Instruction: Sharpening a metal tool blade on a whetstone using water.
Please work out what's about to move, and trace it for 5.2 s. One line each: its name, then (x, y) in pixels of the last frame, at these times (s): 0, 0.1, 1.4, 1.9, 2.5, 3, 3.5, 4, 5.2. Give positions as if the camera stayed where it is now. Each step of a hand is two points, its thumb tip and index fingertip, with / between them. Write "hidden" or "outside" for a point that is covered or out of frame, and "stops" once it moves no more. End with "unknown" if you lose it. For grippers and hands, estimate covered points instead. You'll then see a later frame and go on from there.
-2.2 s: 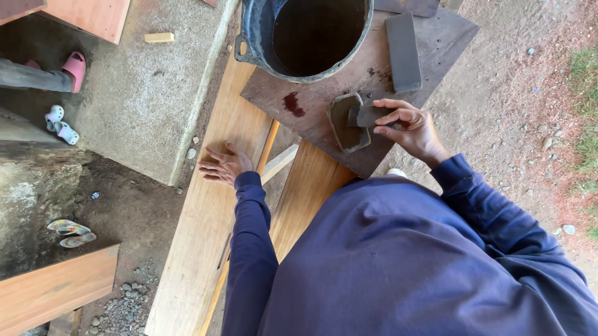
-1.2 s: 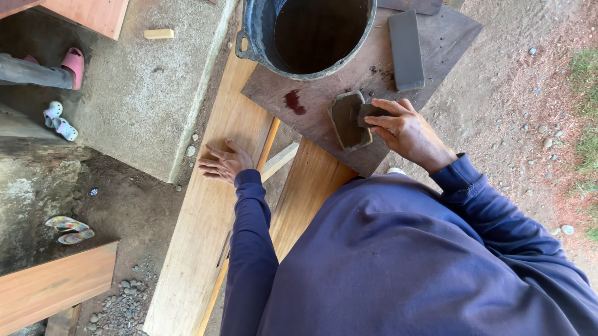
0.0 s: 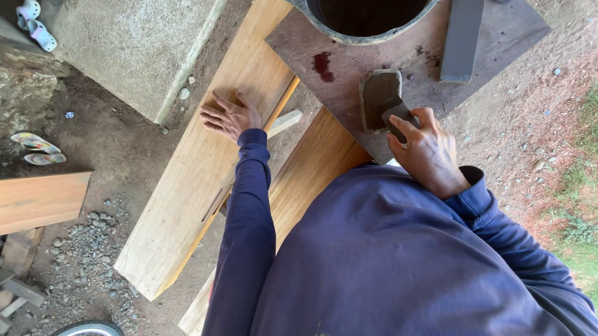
short dark metal blade: (402, 123) (402, 123) (397, 122) (405, 118) (410, 104) (413, 99) (413, 103) (413, 100) (405, 97)
right hand: (388, 139)/(393, 119) (388, 139)/(393, 119) (387, 140)/(390, 122) (401, 139)/(393, 121) (402, 122)/(398, 109) (405, 118)/(401, 107) (406, 121)/(401, 109) (409, 120)/(400, 108) (403, 118)/(394, 102)

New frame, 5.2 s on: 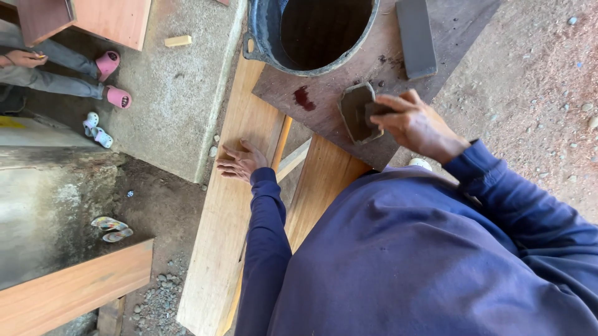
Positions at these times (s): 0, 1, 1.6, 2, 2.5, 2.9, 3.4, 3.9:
short dark metal blade: (382, 113) (392, 117) (393, 103) (405, 104) (402, 113) (412, 102) (354, 17) (338, 44)
right hand: (386, 131)/(373, 120) (394, 137)/(383, 125) (392, 120)/(382, 110) (403, 120)/(396, 109) (416, 99)/(403, 109) (427, 92)/(417, 97) (348, 26)/(351, 12) (337, 55)/(331, 39)

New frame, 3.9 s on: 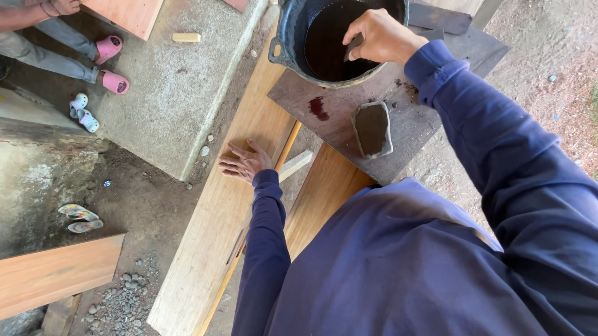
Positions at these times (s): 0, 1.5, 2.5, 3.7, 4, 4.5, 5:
short dark metal blade: (354, 47) (474, 51) (465, 58) stops
long flat plane blade: (435, 18) (435, 18) (435, 18) outside outside (385, 10) (362, 36)
right hand: (352, 57)/(347, 41) (463, 70)/(494, 41) (459, 17)/outside outside outside (403, 17)/(398, 6) (365, 52)/(365, 37)

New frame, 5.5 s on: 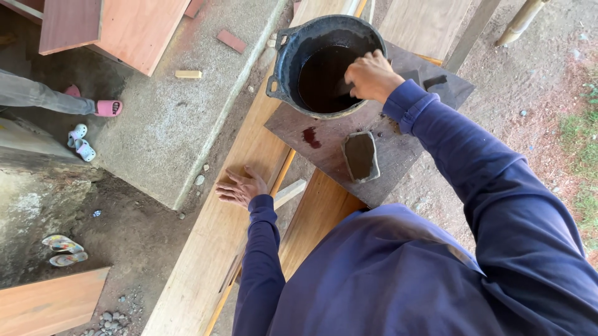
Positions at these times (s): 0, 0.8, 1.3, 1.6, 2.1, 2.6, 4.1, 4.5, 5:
long flat plane blade: (349, 82) (385, 90) (383, 110) (383, 110) (382, 110) (385, 109) (405, 141) (406, 151) (404, 148)
right hand: (354, 92)/(354, 81) (386, 111)/(384, 90) (382, 130)/(378, 104) (377, 130)/(379, 104) (379, 126)/(378, 105) (382, 127)/(383, 106) (401, 159)/(393, 131) (399, 169)/(391, 140) (397, 167)/(388, 139)

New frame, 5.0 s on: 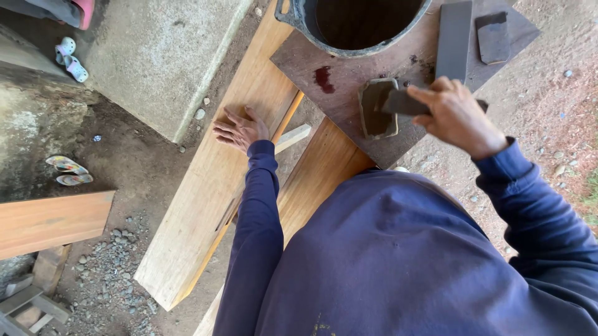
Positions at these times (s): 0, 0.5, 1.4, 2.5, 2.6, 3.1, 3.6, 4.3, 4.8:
long flat plane blade: (428, 104) (425, 118) (431, 101) (430, 114) (425, 106) (416, 116) (417, 123) (422, 117) (386, 135)
left hand: (245, 107)/(221, 107) (244, 106)/(219, 108) (241, 107)/(216, 109) (242, 109)/(217, 112) (241, 109)/(216, 110) (241, 111)/(216, 111) (242, 109)/(217, 111) (259, 111)/(241, 96) (377, 126)/(393, 133)
right hand: (415, 125)/(410, 90) (417, 136)/(413, 102) (415, 122)/(417, 85) (417, 135)/(416, 100) (410, 127)/(411, 89) (405, 135)/(407, 99) (410, 141)/(412, 105) (437, 110)/(414, 112) (400, 136)/(392, 134)

